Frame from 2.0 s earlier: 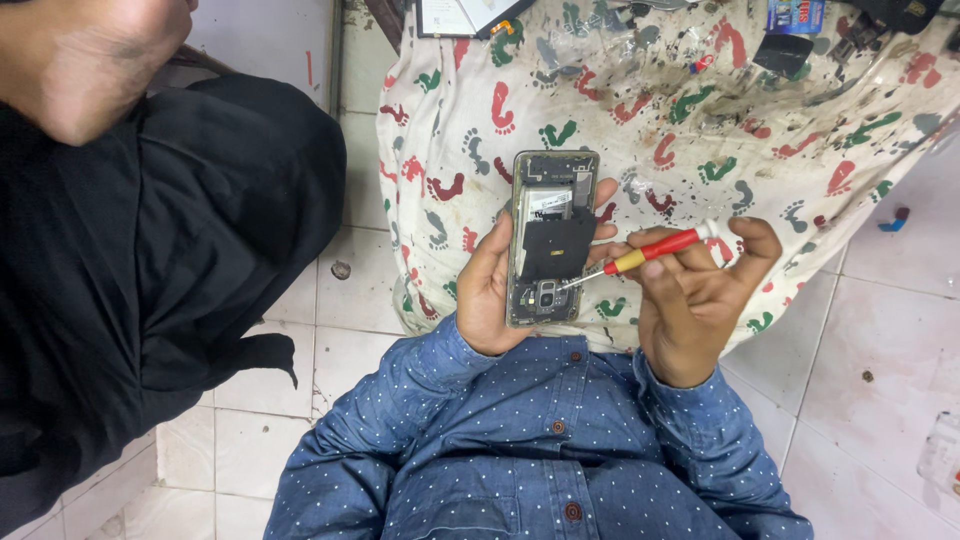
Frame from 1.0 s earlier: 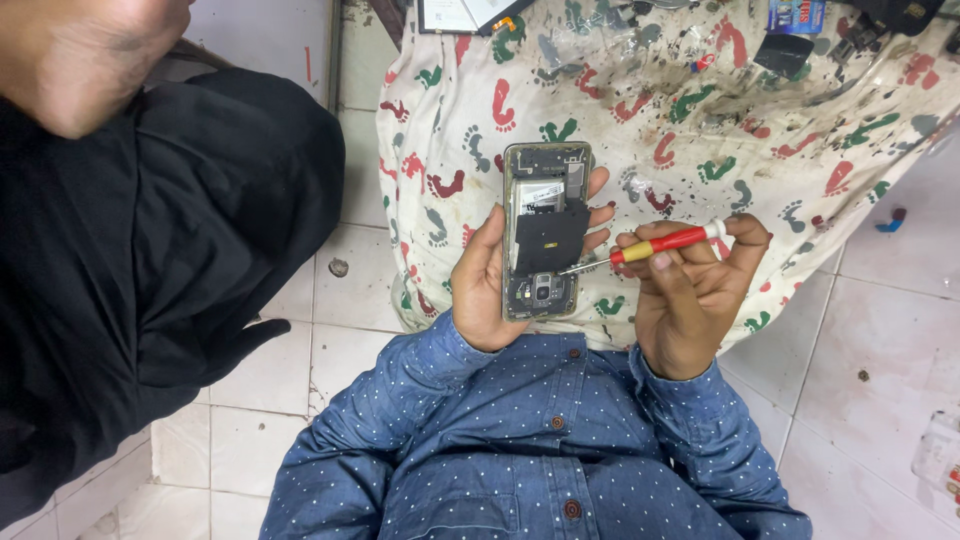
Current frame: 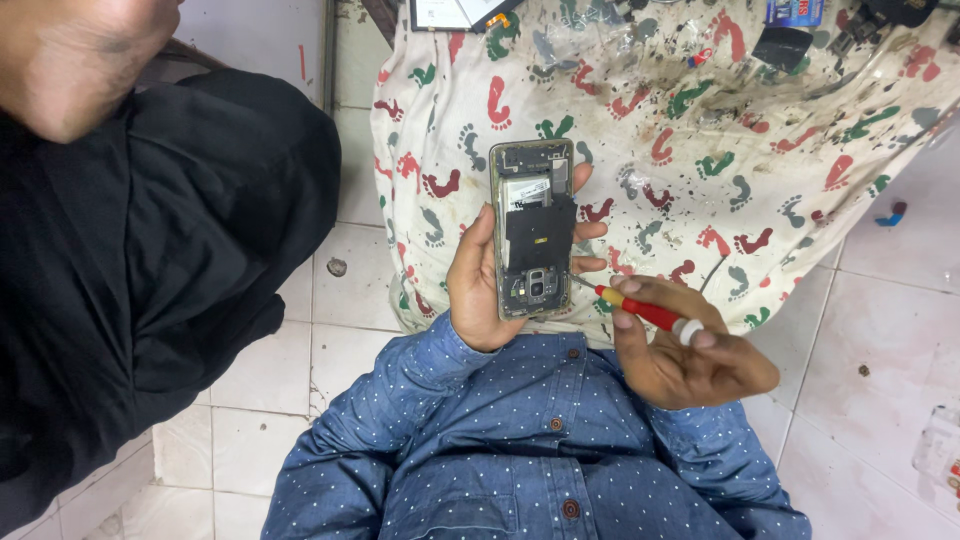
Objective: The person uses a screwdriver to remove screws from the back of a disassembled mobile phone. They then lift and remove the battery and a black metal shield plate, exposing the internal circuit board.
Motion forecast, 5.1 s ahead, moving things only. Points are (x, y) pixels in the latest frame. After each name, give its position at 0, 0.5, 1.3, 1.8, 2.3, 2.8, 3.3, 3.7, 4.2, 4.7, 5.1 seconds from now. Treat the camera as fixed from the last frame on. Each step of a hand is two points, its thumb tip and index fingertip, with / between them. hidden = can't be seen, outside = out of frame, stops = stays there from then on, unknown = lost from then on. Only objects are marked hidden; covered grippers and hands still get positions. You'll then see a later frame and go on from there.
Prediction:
red and yellow screwdriver: (642, 309) (636, 318) (625, 326) (629, 320) (630, 315) (628, 302) (634, 295) (628, 307) (625, 298) (699, 267) (602, 259)
silver phone battery: (526, 193) (530, 197) (530, 201) (533, 201) (533, 201) (532, 202) (533, 201) (531, 198) (533, 195) (526, 197) (539, 224)
black shield plate: (538, 237) (540, 240) (539, 243) (543, 243) (542, 243) (541, 244) (542, 244) (541, 241) (543, 238) (539, 239) (552, 258)
left hand: (484, 206)/(550, 161) (486, 207)/(554, 165) (486, 207)/(559, 172) (491, 204)/(563, 173) (492, 205)/(561, 174) (491, 206)/(562, 177) (492, 207)/(564, 175) (491, 203)/(567, 184) (492, 202)/(580, 184) (486, 206)/(556, 169) (500, 233)/(554, 187)
right hand: (626, 306)/(705, 327) (617, 316)/(695, 337) (613, 329)/(676, 332) (614, 327)/(680, 325) (608, 321)/(694, 319) (611, 304)/(707, 308) (611, 300)/(709, 308) (629, 312)/(695, 307) (633, 297)/(680, 283) (680, 281)/(736, 270) (572, 288)/(578, 266)

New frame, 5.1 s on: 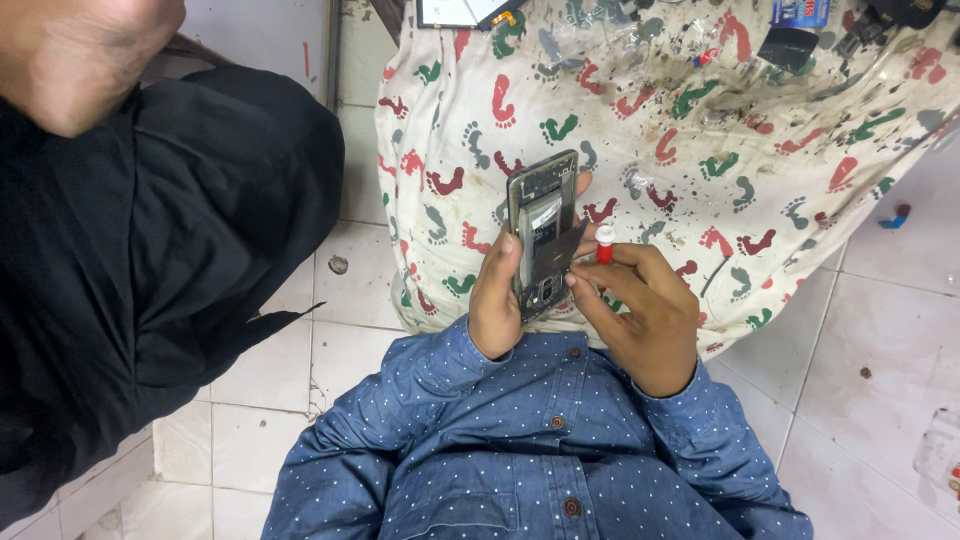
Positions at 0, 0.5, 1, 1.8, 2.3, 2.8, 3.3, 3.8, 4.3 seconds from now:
opened smartphone: (543, 235) (548, 238) (522, 225) (533, 229) (526, 228) (526, 228) (537, 230) stops
red and yellow screwdriver: (605, 256) (605, 247) (691, 227) (657, 308) (609, 345) (625, 322) (616, 329) (627, 328) (634, 338)
silver phone battery: (542, 220) (546, 221) (514, 196) (527, 193) (519, 195) (517, 195) (530, 193) stops
black shield plate: (555, 255) (560, 257) (531, 235) (539, 235) (534, 235) (532, 235) (541, 236) stops
left hand: (503, 229)/(558, 184) (507, 228)/(562, 182) (474, 208)/(543, 165) (481, 204)/(554, 162) (478, 206)/(548, 164) (475, 206)/(547, 167) (491, 200)/(569, 183) (490, 203)/(574, 185) (489, 202)/(566, 175)
right hand: (574, 285)/(581, 264) (583, 285)/(594, 267) (673, 246)/(666, 236) (628, 301)/(733, 300) (587, 346)/(640, 370) (600, 332)/(635, 308) (604, 339)/(667, 330) (616, 325)/(694, 316) (621, 331)/(692, 321)

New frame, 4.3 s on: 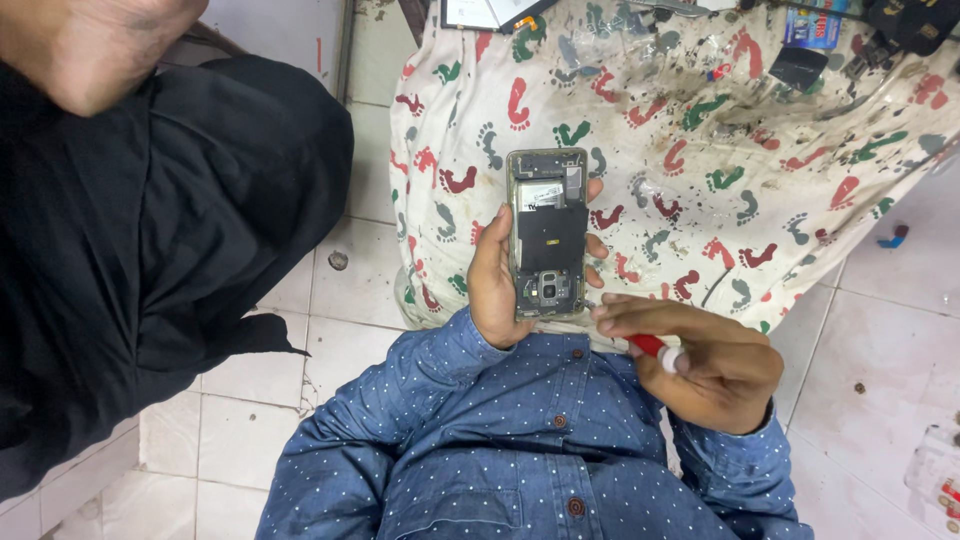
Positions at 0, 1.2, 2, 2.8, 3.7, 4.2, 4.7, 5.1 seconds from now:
red and yellow screwdriver: (642, 341) (676, 315) (602, 251) (691, 229) (614, 344) (604, 336) (606, 320) (613, 309)
left hand: (501, 203)/(577, 180) (485, 203)/(568, 186) (503, 214)/(559, 168) (498, 200)/(561, 167) (505, 210)/(575, 186) (500, 212)/(587, 199) (503, 201)/(588, 192) (500, 194)/(593, 186)
right hand: (629, 334)/(701, 325) (676, 313)/(747, 314) (574, 288)/(588, 273) (673, 248)/(671, 243) (577, 339)/(642, 357) (594, 343)/(646, 345) (596, 329)/(646, 317) (605, 334)/(659, 323)

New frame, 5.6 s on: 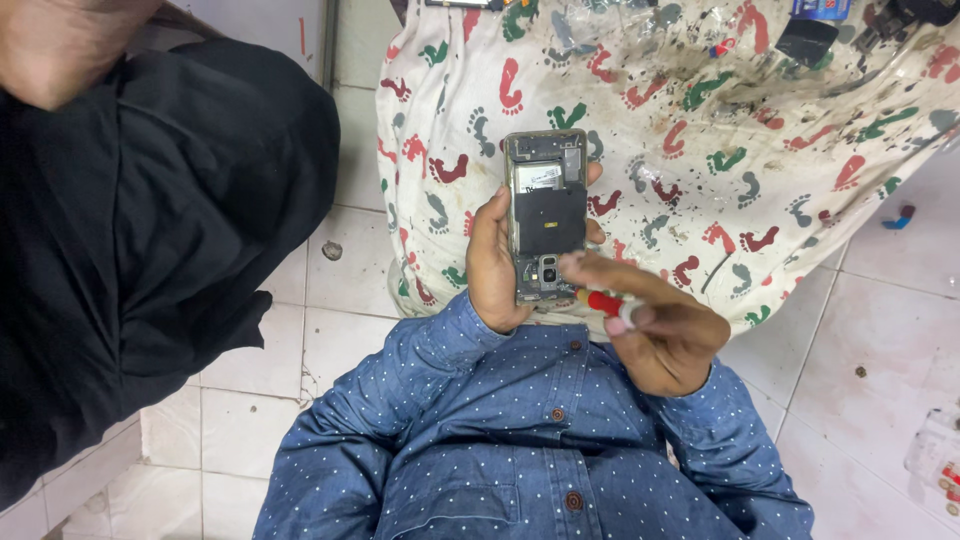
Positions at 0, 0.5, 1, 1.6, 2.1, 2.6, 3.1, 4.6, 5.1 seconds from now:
opened smartphone: (546, 218) (555, 224) (556, 219) (558, 217) (553, 215) (567, 215) (581, 219) (588, 221) (589, 222)
red and yellow screwdriver: (603, 301) (613, 316) (614, 319) (663, 272) (642, 261) (675, 269) (685, 291) (603, 358) (620, 346)
silver phone battery: (538, 179) (547, 183) (549, 181) (549, 177) (544, 177) (559, 173) (579, 176) (588, 180) (589, 183)
black shield plate: (550, 220) (558, 225) (559, 224) (560, 223) (555, 222) (570, 219) (583, 221) (596, 225) (597, 228)
left hand: (497, 192)/(570, 174) (508, 191)/(585, 176) (508, 190)/(584, 170) (511, 185)/(587, 162) (504, 185)/(581, 159) (517, 183)/(616, 168) (531, 179)/(617, 161) (544, 178)/(636, 174) (547, 175)/(637, 174)
right hand: (592, 328)/(635, 311) (609, 319)/(662, 311) (593, 326)/(658, 327) (662, 281)/(732, 266) (641, 272)/(707, 241) (671, 279)/(745, 257) (674, 301)/(763, 289) (590, 361)/(633, 357) (596, 334)/(598, 319)

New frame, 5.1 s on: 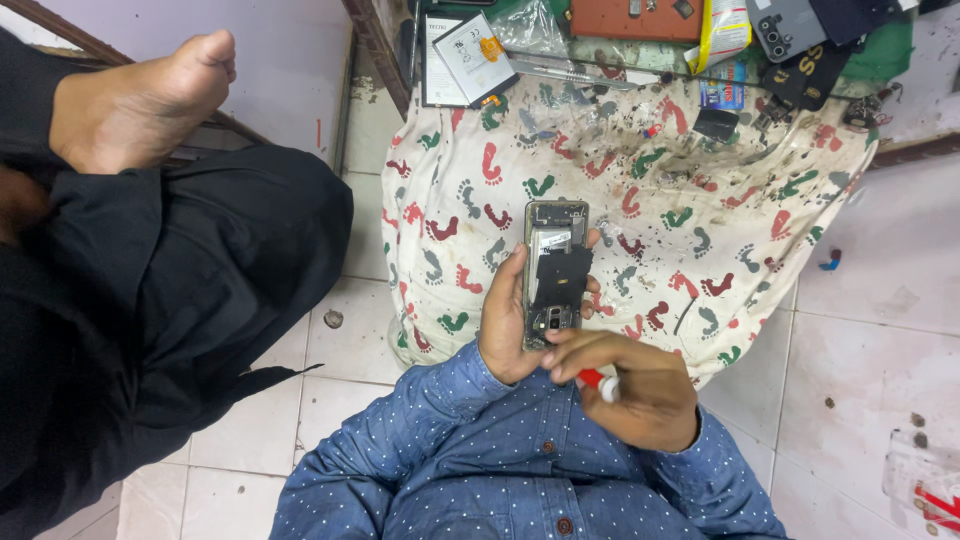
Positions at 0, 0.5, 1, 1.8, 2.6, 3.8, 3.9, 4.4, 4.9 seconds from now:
opened smartphone: (555, 274) (555, 282) (554, 283) (551, 282) (548, 283) (550, 282) (552, 284) (558, 285) (567, 298)
red and yellow screwdriver: (590, 376) (572, 383) (575, 382) (569, 361) (606, 343) (656, 288) (621, 295) (612, 304) (604, 334)
silver phone battery: (552, 243) (552, 249) (550, 253) (548, 252) (546, 251) (549, 260) (551, 267) (553, 288) (562, 308)
black shield plate: (562, 279) (561, 286) (561, 288) (557, 285) (554, 287) (556, 294) (558, 298) (567, 335) (567, 361)
left hand: (517, 239)/(590, 234) (518, 251)/(586, 247) (517, 254)/(577, 242) (511, 261)/(567, 248) (507, 256)/(569, 242) (509, 262)/(571, 239) (513, 261)/(576, 249) (520, 265)/(576, 243) (539, 302)/(586, 266)
right hand: (568, 368)/(568, 355) (563, 388)/(565, 379) (564, 376)/(607, 406) (550, 397)/(590, 394) (601, 355)/(664, 334) (634, 307)/(635, 283) (595, 317)/(604, 281) (568, 340)/(583, 311) (589, 364)/(575, 336)

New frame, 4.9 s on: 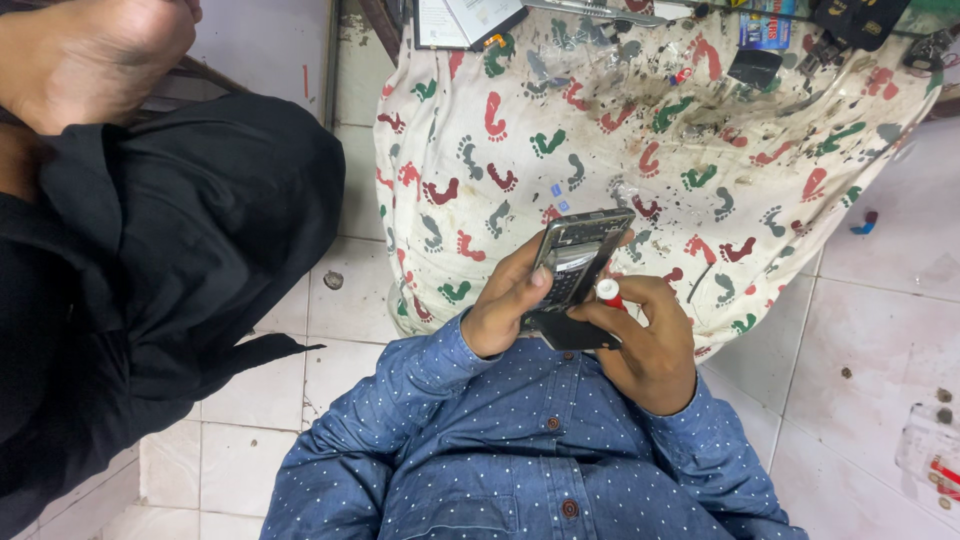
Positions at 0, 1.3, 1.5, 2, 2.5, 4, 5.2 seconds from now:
opened smartphone: (574, 266) (591, 280) (581, 268) (583, 274) (564, 282) (606, 323) (598, 308)
red and yellow screwdriver: (614, 303) (648, 282) (617, 305) (609, 324) (622, 351) (619, 343) (607, 333)
silver phone battery: (569, 276) (578, 321) (576, 349) (584, 357) (585, 367) (603, 373) (603, 373)
black shield plate: (573, 332) (578, 339) (552, 358) (554, 365) (555, 379) (565, 397) (561, 390)
left hand: (543, 271)/(597, 229) (553, 273)/(608, 250) (543, 265)/(601, 231) (547, 264)/(604, 235) (515, 299)/(578, 241) (571, 358)/(615, 300) (560, 334)/(610, 280)
right hand: (596, 334)/(583, 306) (572, 353)/(606, 295) (573, 365)/(581, 318) (560, 401)/(569, 326) (573, 393)/(581, 342) (585, 368)/(585, 339) (591, 373)/(586, 343)

